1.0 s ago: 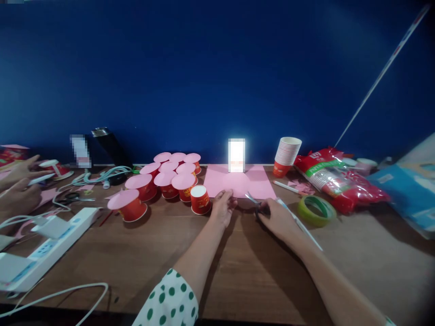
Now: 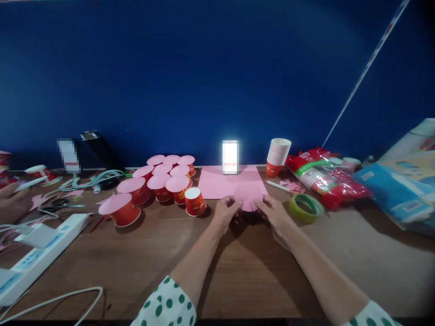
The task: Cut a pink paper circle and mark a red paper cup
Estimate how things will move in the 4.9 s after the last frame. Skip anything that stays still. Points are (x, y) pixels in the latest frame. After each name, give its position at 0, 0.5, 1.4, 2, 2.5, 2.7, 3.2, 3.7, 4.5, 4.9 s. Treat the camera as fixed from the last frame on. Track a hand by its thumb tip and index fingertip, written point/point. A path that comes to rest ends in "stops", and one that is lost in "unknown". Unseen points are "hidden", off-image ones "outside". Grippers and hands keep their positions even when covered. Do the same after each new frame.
pink paper circle: (248, 197) (249, 196) (244, 195) (237, 192) (234, 214) (240, 226) (238, 230) stops
black-handled scissors: (243, 216) (243, 216) (243, 216) (249, 209) (253, 200) (264, 194) (252, 190) (251, 189) (255, 193) (255, 193)
left hand: (243, 200)/(239, 202) (246, 202)/(243, 205) (247, 201)/(242, 199) (231, 189)/(226, 187) (229, 209)/(226, 203) (232, 220)/(232, 219) (231, 232)/(228, 230) (217, 223)/(217, 218) (236, 246)/(241, 240) (236, 249)/(238, 243)
right hand: (254, 200)/(255, 203) (250, 202)/(249, 200) (249, 203)/(251, 206) (249, 213)/(248, 208) (262, 203)/(260, 200) (269, 197)/(267, 193) (258, 194)/(256, 192) (250, 203)/(250, 203) (249, 216)/(250, 214) (257, 211)/(256, 204)

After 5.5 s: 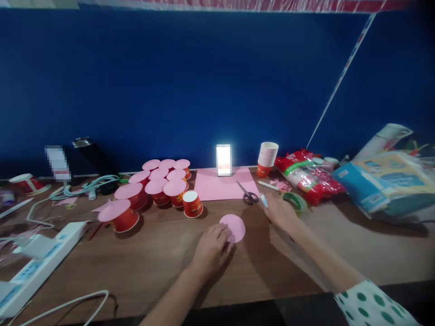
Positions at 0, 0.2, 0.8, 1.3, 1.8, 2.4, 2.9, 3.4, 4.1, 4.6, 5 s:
white and blue glue stick: (265, 203) (250, 236) (247, 292) (267, 229) (251, 220) (262, 208) (247, 218) (239, 224) (233, 226) stops
clear glue cap: hidden hidden hidden (230, 266) (240, 230) hidden hidden (261, 213) stops
left hand: (230, 243)/(233, 233) (231, 245)/(235, 226) (240, 295)/(235, 294) (233, 272)/(233, 256) (238, 231)/(234, 228) (228, 244)/(232, 239) (223, 239)/(228, 235) (222, 239)/(228, 236) (222, 238)/(226, 234) stops
right hand: (266, 208)/(265, 202) (259, 238)/(249, 233) (249, 313)/(248, 299) (262, 245)/(262, 245) (243, 231)/(241, 228) (259, 212)/(265, 214) (249, 222)/(250, 216) (241, 217)/(240, 213) (240, 219)/(239, 219) (243, 217)/(241, 219) (239, 221)/(240, 222)

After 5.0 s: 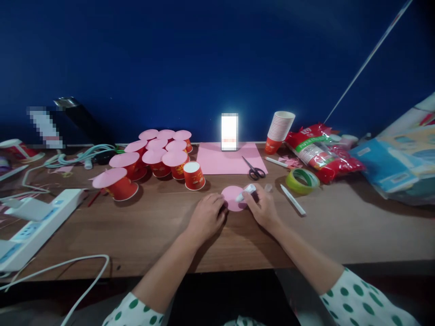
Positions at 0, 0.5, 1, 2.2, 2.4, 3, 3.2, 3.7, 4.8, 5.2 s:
white and blue glue stick: (246, 192) (239, 197) (238, 198) (240, 198) (242, 198) (234, 199) (230, 204) (228, 204) stops
left hand: (226, 209)/(229, 205) (224, 210)/(229, 206) (225, 209)/(229, 205) (226, 208)/(229, 205) (226, 209)/(230, 205) (234, 212)/(223, 186) (233, 209)/(229, 199) (228, 207)/(226, 201) stops
right hand: (245, 193)/(245, 194) (237, 201)/(238, 199) (234, 203)/(234, 197) (235, 201)/(237, 199) (240, 199)/(239, 198) (238, 201)/(240, 194) (235, 206)/(236, 199) (237, 206)/(236, 200) (237, 205)/(234, 203) (236, 205)/(235, 204)

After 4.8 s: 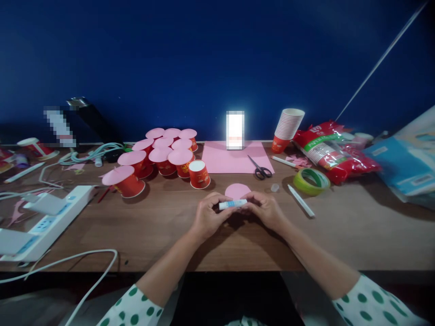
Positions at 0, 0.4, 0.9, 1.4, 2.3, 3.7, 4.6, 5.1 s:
white and blue glue stick: (232, 205) (233, 205) (233, 201) (234, 201) (253, 190) (242, 195) (249, 195) (249, 192)
left hand: (236, 208)/(233, 202) (235, 208)/(233, 202) (235, 206)/(230, 196) (236, 208)/(230, 198) (225, 201)/(232, 196) (228, 206)/(234, 203) stops
right hand: (243, 205)/(240, 202) (242, 205)/(240, 204) (242, 206)/(242, 201) (241, 206)/(243, 201) (254, 190)/(255, 185) (243, 198)/(240, 190) (247, 198)/(246, 191) (250, 195)/(250, 187)

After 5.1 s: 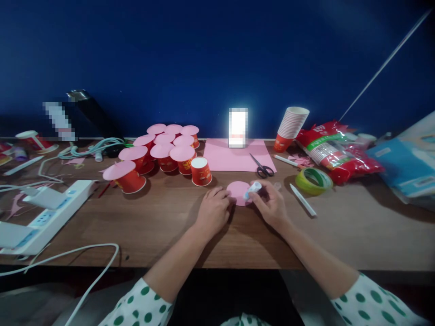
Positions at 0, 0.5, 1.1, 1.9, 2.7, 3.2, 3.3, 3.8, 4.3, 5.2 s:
pink paper circle: (239, 193) (239, 193) (240, 193) (238, 193) (239, 194) (238, 196) (238, 196) (237, 196) (239, 198) (251, 179)
white and blue glue stick: (252, 190) (250, 194) (254, 191) (247, 193) (272, 171) (271, 162) stops
left hand: (231, 204)/(236, 201) (231, 204)/(236, 202) (230, 203)/(236, 201) (230, 204)/(235, 202) (231, 203)/(233, 203) (229, 203)/(230, 204) (229, 203)/(229, 204) (230, 201)/(227, 191) (231, 202)/(229, 190) (244, 178)/(240, 168)
right hand: (253, 193)/(253, 185) (249, 197)/(248, 191) (251, 193)/(250, 186) (246, 197)/(244, 190) (270, 173)/(275, 171) (273, 163)/(275, 165) (272, 164)/(275, 166) (248, 186)/(249, 184) (246, 191)/(246, 188) (258, 178)/(257, 174)

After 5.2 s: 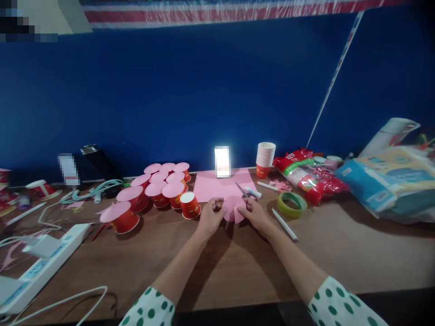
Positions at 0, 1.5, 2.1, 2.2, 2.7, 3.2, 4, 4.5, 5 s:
pink paper circle: (234, 208) (231, 207) (230, 205) (230, 205) (230, 205) (230, 205) (228, 204) stops
left hand: (227, 209)/(224, 199) (230, 211)/(229, 208) (230, 209)/(228, 208) (230, 209)/(228, 208) (230, 207)/(227, 207) (230, 207)/(228, 206) (232, 209)/(228, 204) stops
right hand: (238, 208)/(238, 203) (236, 208)/(235, 207) (235, 208)/(238, 208) (235, 207)/(239, 208) (234, 206)/(240, 208) (234, 206)/(241, 208) (236, 202)/(241, 208) (234, 205)/(237, 213) (232, 209)/(235, 214)

